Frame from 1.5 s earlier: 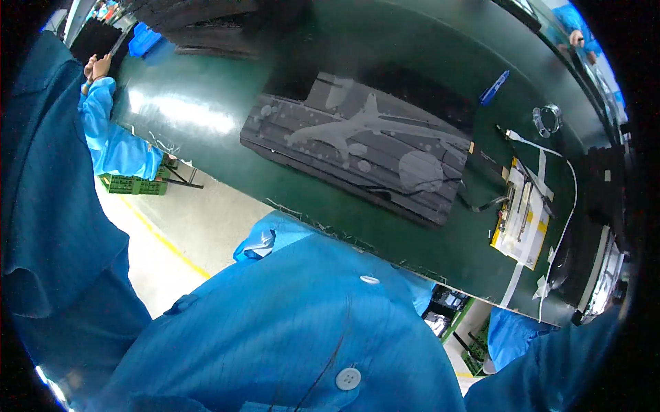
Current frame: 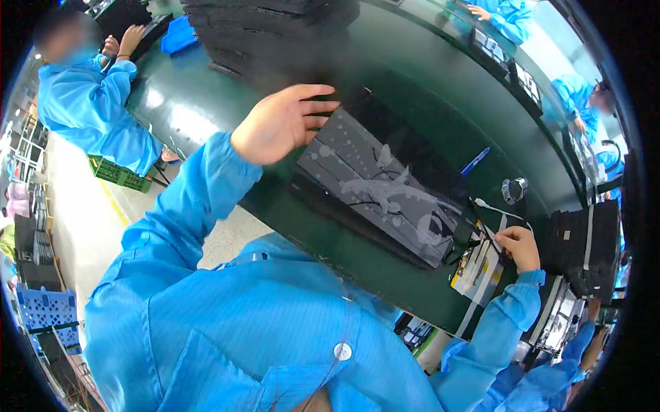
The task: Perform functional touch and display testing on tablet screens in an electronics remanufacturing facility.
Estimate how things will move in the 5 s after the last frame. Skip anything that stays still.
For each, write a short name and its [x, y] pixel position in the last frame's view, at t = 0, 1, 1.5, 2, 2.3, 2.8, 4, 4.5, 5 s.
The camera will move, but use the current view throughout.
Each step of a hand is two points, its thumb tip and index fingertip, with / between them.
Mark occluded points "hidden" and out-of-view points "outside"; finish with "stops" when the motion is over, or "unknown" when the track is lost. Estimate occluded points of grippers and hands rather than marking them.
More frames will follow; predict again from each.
tablet screen panel: [379, 187] [386, 169] [388, 168] [383, 176] [384, 174] [369, 181] [387, 178] stops
clear protective film with red tab: [379, 187] [386, 169] [388, 168] [383, 176] [384, 174] [369, 181] [433, 200] [407, 186] [391, 174]
left hand: [314, 86]/[336, 94] [365, 79]/[381, 105] [367, 80]/[387, 106] [368, 84]/[388, 113] [367, 83]/[387, 111] [372, 98]/[381, 118] [361, 83]/[377, 109] [355, 82]/[364, 108] [359, 101]/[371, 114]
right hand: [499, 239]/[499, 239] [388, 228]/[410, 220] [362, 229]/[376, 236] [399, 90]/[401, 92] [382, 85]/[384, 72] [358, 138]/[347, 126] [460, 168]/[444, 156] [494, 190]/[483, 200] [426, 272]/[434, 247]

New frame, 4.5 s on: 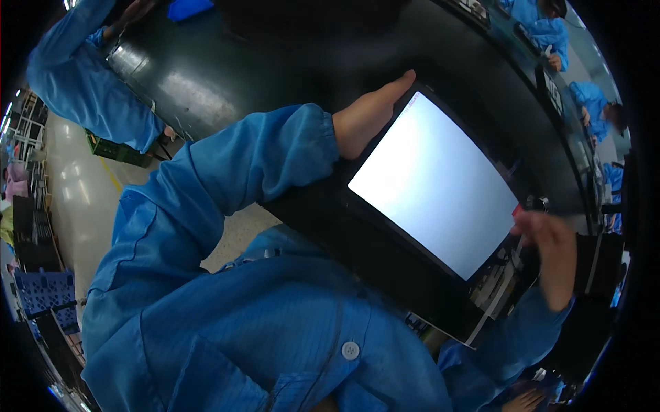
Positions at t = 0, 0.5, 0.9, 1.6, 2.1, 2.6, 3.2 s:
tablet screen panel: [435, 185] [434, 181] [416, 182] [427, 178] [429, 183] [428, 180] [426, 175]
clear protective film with red tab: [443, 191] [437, 181] [418, 182] [480, 226] [485, 240] [479, 239] [435, 175]
left hand: [411, 75]/[409, 101] [416, 98]/[421, 112] [431, 134]/[424, 122] [430, 131]/[420, 117] [428, 125]/[420, 123] [411, 76]/[421, 115] [410, 76]/[431, 115]
right hand: [536, 217]/[520, 222] [463, 288]/[471, 264] [443, 185]/[457, 164] [580, 237]/[566, 251] [583, 244]/[568, 260] [559, 254]/[539, 265] [446, 236]/[445, 214]

